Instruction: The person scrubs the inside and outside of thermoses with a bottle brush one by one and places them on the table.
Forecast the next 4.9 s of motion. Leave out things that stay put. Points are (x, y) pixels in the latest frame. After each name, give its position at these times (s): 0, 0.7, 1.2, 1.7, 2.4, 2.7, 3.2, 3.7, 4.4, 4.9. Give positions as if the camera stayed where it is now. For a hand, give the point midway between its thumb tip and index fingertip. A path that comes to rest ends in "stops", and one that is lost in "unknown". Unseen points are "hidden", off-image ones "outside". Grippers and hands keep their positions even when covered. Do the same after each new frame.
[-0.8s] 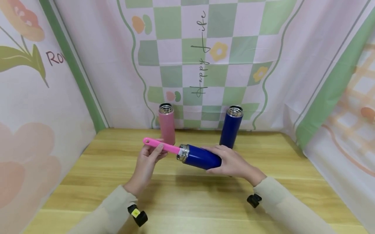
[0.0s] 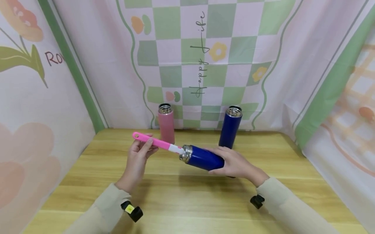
pink-handled bottle brush with yellow sponge: (177, 150) (174, 148) (170, 145) (169, 145) (154, 139) (165, 145) (170, 145) (168, 142) (167, 143) (167, 147)
blue thermos: (210, 161) (214, 160) (219, 159) (225, 159) (234, 160) (233, 160) (228, 162) (226, 162) (227, 158) (229, 156)
left hand: (161, 136) (156, 135) (151, 134) (151, 134) (136, 132) (146, 135) (151, 135) (151, 135) (151, 136) (152, 138)
right hand: (214, 160) (219, 160) (224, 159) (228, 159) (240, 160) (236, 160) (233, 163) (232, 162) (233, 158) (234, 156)

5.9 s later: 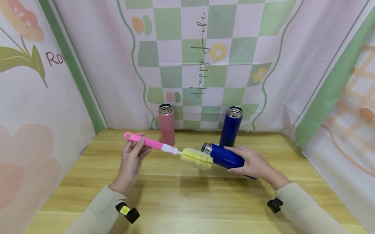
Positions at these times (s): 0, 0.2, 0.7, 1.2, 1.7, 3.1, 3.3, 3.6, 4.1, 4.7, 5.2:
pink-handled bottle brush with yellow sponge: (168, 149) (169, 149) (166, 142) (166, 140) (164, 140) (167, 143) (167, 142) (167, 141) (166, 140) (169, 143) (175, 154)
blue thermos: (230, 160) (230, 161) (226, 164) (226, 163) (225, 160) (227, 160) (226, 160) (225, 160) (223, 160) (224, 157) (225, 153)
left hand: (152, 136) (151, 135) (148, 133) (148, 135) (147, 135) (149, 137) (149, 137) (149, 137) (148, 137) (151, 139) (158, 145)
right hand: (234, 159) (234, 161) (231, 163) (231, 162) (231, 159) (233, 153) (232, 152) (232, 151) (230, 147) (233, 143) (237, 140)

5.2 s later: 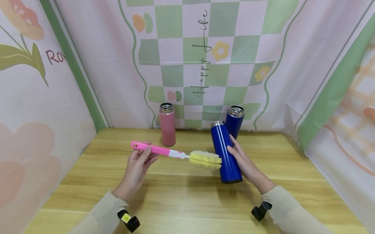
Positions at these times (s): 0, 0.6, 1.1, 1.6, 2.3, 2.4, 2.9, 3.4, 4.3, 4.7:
pink-handled bottle brush with yellow sponge: (176, 154) (177, 161) (174, 155) (169, 142) (166, 137) (166, 137) (172, 145) (179, 159) (182, 163) (180, 156)
blue thermos: (226, 153) (226, 154) (224, 157) (226, 160) (224, 160) (224, 161) (226, 157) (228, 153) (228, 155) (227, 157)
left hand: (159, 145) (160, 148) (156, 143) (150, 136) (147, 134) (147, 135) (154, 141) (161, 148) (165, 148) (163, 143)
right hand: (239, 140) (234, 144) (232, 146) (234, 148) (232, 148) (233, 148) (237, 145) stops

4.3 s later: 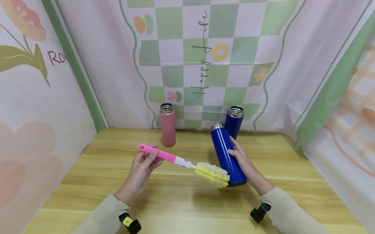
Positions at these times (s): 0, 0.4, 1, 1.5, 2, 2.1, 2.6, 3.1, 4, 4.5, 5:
pink-handled bottle brush with yellow sponge: (182, 162) (180, 156) (171, 142) (167, 138) (166, 138) (166, 138) (168, 141) (175, 151) (180, 165) (179, 163) (180, 159)
blue thermos: (228, 155) (227, 156) (225, 161) (226, 162) (224, 164) (224, 164) (225, 162) (227, 158) (227, 155) (228, 157) (228, 159)
left hand: (165, 148) (163, 143) (153, 136) (149, 134) (147, 135) (147, 135) (151, 138) (158, 144) (163, 151) (162, 150) (164, 145)
right hand: (238, 143) (237, 143) (231, 150) (232, 150) (231, 153) (232, 152) (233, 148) (237, 145) stops

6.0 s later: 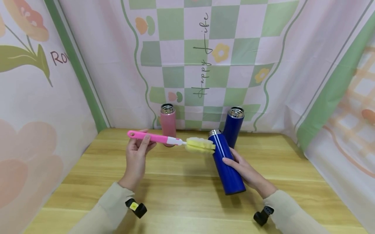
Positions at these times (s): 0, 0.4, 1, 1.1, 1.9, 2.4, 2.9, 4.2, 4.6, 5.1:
pink-handled bottle brush with yellow sponge: (172, 140) (169, 137) (169, 138) (169, 139) (176, 150) (185, 170) (183, 164) (173, 147) (170, 142) (170, 138)
left hand: (156, 133) (152, 132) (152, 134) (152, 134) (159, 146) (168, 154) (167, 151) (156, 138) (153, 136) (152, 134)
right hand: (233, 152) (232, 151) (233, 149) (234, 148) (238, 146) (240, 143) (239, 145) (234, 150) (236, 146) (234, 150)

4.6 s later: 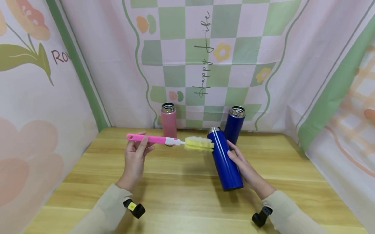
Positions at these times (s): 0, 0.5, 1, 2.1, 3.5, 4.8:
pink-handled bottle brush with yellow sponge: (171, 141) (171, 138) (173, 139) (183, 166) (195, 175) (194, 173)
blue thermos: (225, 159) (226, 161) (227, 159) (231, 153) (229, 149) (231, 149)
left hand: (154, 135) (153, 133) (156, 135) (167, 151) (179, 160) (178, 157)
right hand: (237, 146) (235, 149) (237, 147) (243, 142) stops

